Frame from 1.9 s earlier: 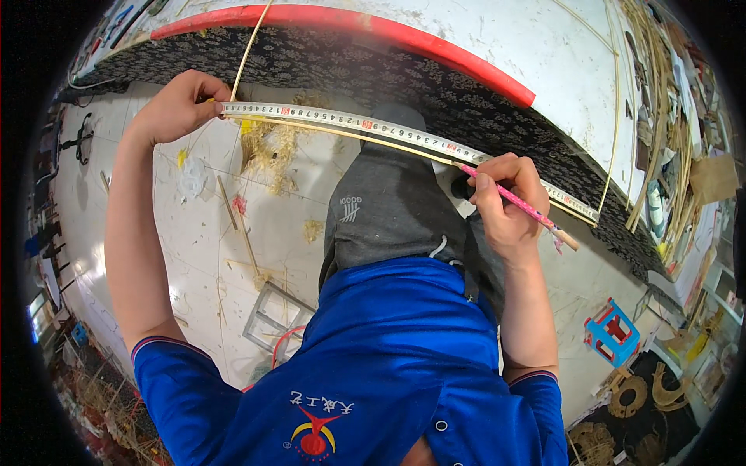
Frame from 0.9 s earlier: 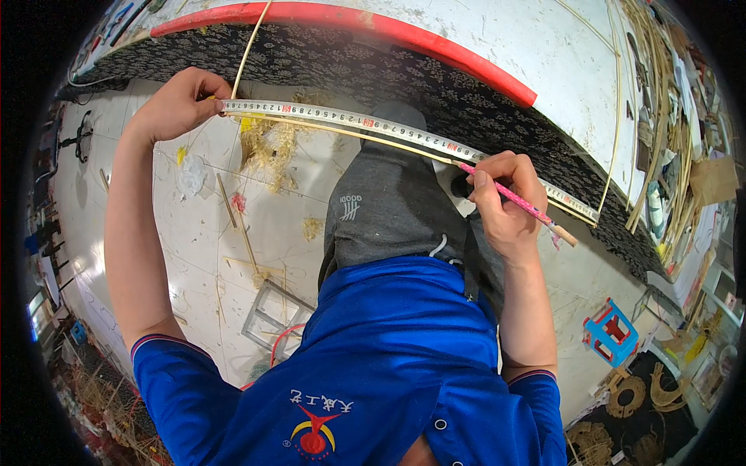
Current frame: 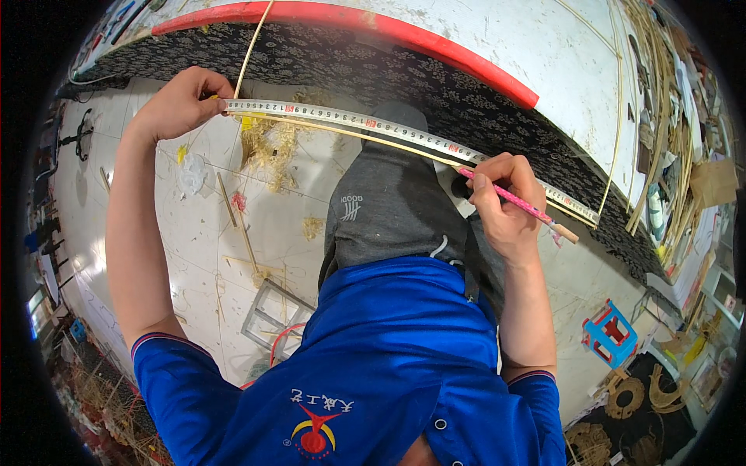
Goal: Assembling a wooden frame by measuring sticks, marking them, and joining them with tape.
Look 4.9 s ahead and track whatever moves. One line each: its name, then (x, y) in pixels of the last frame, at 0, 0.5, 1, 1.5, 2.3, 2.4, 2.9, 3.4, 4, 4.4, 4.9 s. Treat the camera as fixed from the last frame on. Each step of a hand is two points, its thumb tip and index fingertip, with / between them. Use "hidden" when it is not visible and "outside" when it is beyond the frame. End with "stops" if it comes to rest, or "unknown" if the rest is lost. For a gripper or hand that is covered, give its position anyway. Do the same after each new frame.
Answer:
yellow tape measure: (385, 127) (385, 127) (385, 127) (384, 126) (382, 126) (382, 126) (386, 126) (392, 128) (398, 130) (357, 123) (339, 110)
pink pencil: (515, 200) (515, 198) (516, 198) (515, 198) (515, 197) (515, 197) (491, 202) (520, 179) (524, 178) (532, 179) (531, 181)
rectangular bamboo frame: (390, 143) (390, 143) (390, 143) (389, 142) (388, 142) (388, 142) (391, 143) (394, 142) (396, 142) (374, 132) (393, 117)
right hand: (477, 177)/(487, 181) (479, 175)/(488, 177) (479, 175)/(488, 176) (479, 174)/(488, 177) (477, 175)/(487, 178) (479, 174)/(488, 178) (457, 194)/(443, 209) (497, 158)/(480, 171) (494, 160)/(486, 162) (498, 165)/(488, 167) (512, 163)/(497, 165)

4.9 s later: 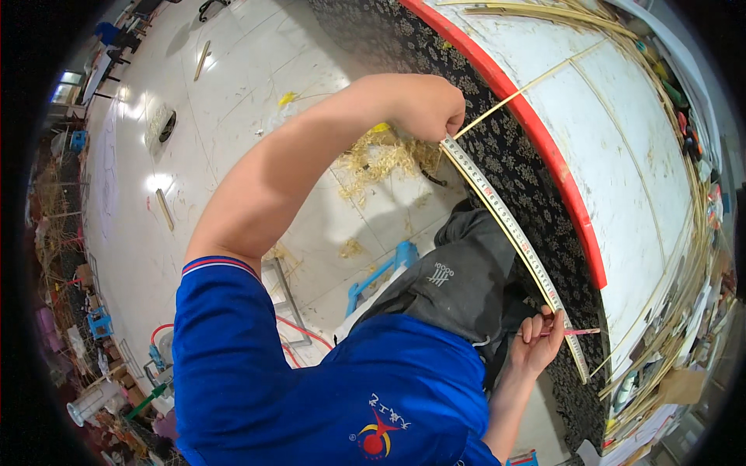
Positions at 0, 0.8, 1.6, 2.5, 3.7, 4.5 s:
yellow tape measure: (501, 212) (449, 128) hidden (706, 337) hidden (701, 348)
rectangular bamboo frame: (501, 227) (503, 256) (637, 174) stops
left hand: (436, 132)/(444, 132) (475, 138)/(488, 134) (580, 369)/(600, 353) (472, 293)/(463, 289) (494, 290)/(477, 295) (478, 309)/(473, 306)
right hand: (564, 315)/(555, 310) (563, 312)/(556, 312) (554, 346)/(543, 344) (712, 344)/(711, 342) (686, 307)/(691, 307) unknown

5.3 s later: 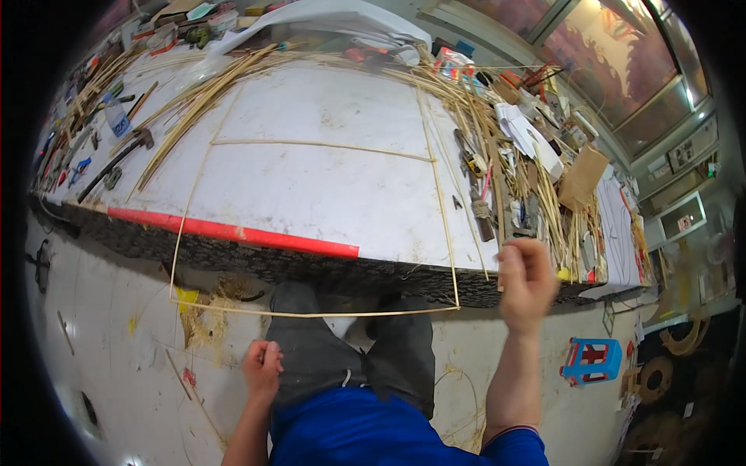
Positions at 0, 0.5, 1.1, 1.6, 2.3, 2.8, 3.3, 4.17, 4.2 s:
rectangular bamboo frame: (323, 144) (323, 144) (319, 140) (317, 137) (314, 137) (310, 137) (314, 137) (318, 132) (319, 132)
knife with wrapped handle: (480, 212) (480, 212) (451, 207) (416, 202) (190, 311) stops
left hand: (274, 344)/(276, 350) (149, 322)/(153, 323) (168, 295)/(179, 289) (186, 302)/(189, 301) (178, 311)/(174, 309) (180, 311)/(175, 310) (180, 310)/(177, 307) stops
right hand: (508, 252)/(508, 249) (475, 246)/(483, 235) (491, 208)/(496, 196) (421, 209)/(418, 183) (196, 317)/(194, 299) (200, 315)/(197, 299) (197, 315)/(195, 302) stops

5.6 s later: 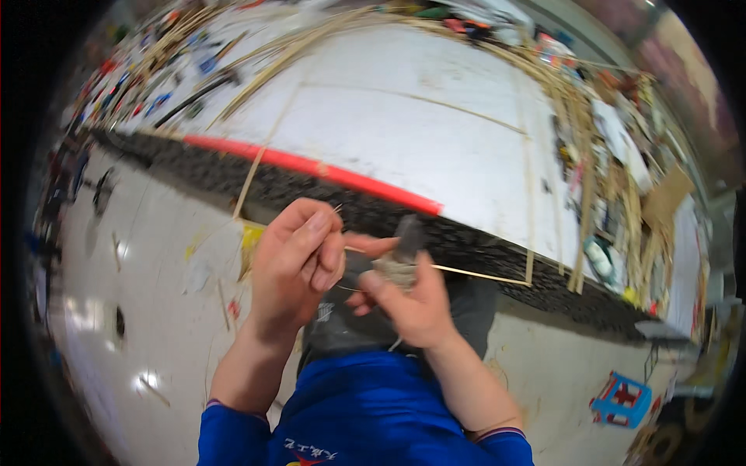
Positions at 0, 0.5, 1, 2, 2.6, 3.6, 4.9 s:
rectangular bamboo frame: (417, 98) (417, 98) (417, 98) (417, 98) (427, 98) (447, 106) (473, 109)
knife with wrapped handle: (400, 262) (587, 297) (608, 216) (611, 240) (557, 310) (534, 306) (568, 294)
left hand: (314, 213)/(331, 221) (327, 199)/(331, 201) (405, 236)/(406, 231) (517, 269)/(517, 260) (520, 279)/(516, 275) (520, 281)/(525, 277) (518, 281)/(522, 279)
right hand: (368, 277)/(370, 250) (565, 290)/(569, 287) (596, 213)/(603, 213) (600, 242)/(608, 236) (555, 321)/(565, 303) (533, 319)/(545, 301) (563, 304)/(576, 291)

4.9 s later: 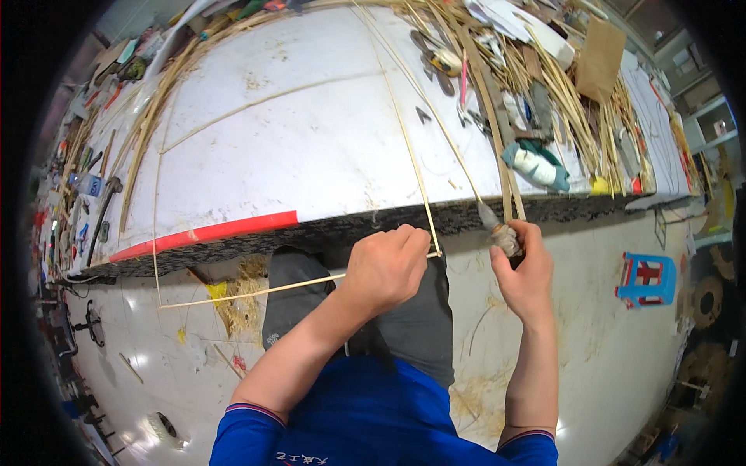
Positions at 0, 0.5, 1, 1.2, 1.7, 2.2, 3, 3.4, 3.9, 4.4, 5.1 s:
rectangular bamboo frame: (268, 98) (240, 99) (235, 103) (231, 107) (231, 120) (240, 138) (238, 139) (219, 120) (218, 109) (236, 123) (243, 128)
knife with wrapped handle: (501, 233) (460, 131) (467, 137) stops
left hand: (420, 250)/(422, 247) (349, 239)/(345, 239) (299, 256)/(295, 255) (298, 266)/(294, 265) (275, 272)/(269, 274) (172, 267)/(170, 270) (170, 284)/(173, 287) (159, 286)/(163, 288) (158, 294)/(165, 294) (166, 280)/(172, 282) (166, 279)/(172, 282)
right hand: (498, 249)/(512, 225) (471, 145)/(477, 125) (429, 214)/(445, 209) (426, 232)/(435, 223) (422, 256)/(422, 242) (467, 258)/(464, 250) (462, 246)/(461, 238) (454, 205)/(453, 199) (462, 205)/(462, 194) (451, 199)/(454, 192) (461, 202)/(467, 197)

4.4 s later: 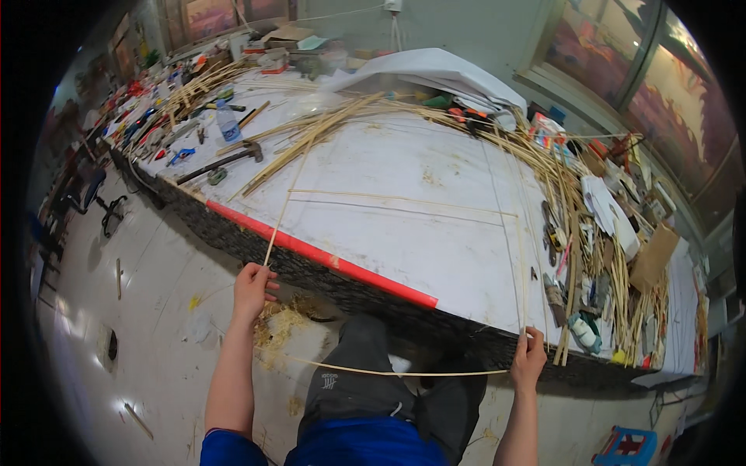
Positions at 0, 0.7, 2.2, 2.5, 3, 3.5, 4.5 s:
long thin bamboo stick: (530, 239) (530, 239) (517, 243) (497, 253) (416, 253) (411, 247) (406, 252)
left hand: (266, 268)/(270, 274) (263, 266)/(264, 272) (359, 383)/(354, 382) (387, 394)/(383, 393) (393, 342)/(387, 338) (413, 326)/(413, 329) (404, 332)/(402, 335)
right hand: (525, 336)/(527, 332) (534, 340)/(539, 339) (510, 344)/(508, 348) (484, 348)/(485, 352) (428, 377)/(431, 379) (413, 361)/(415, 363) (418, 387)/(420, 389)

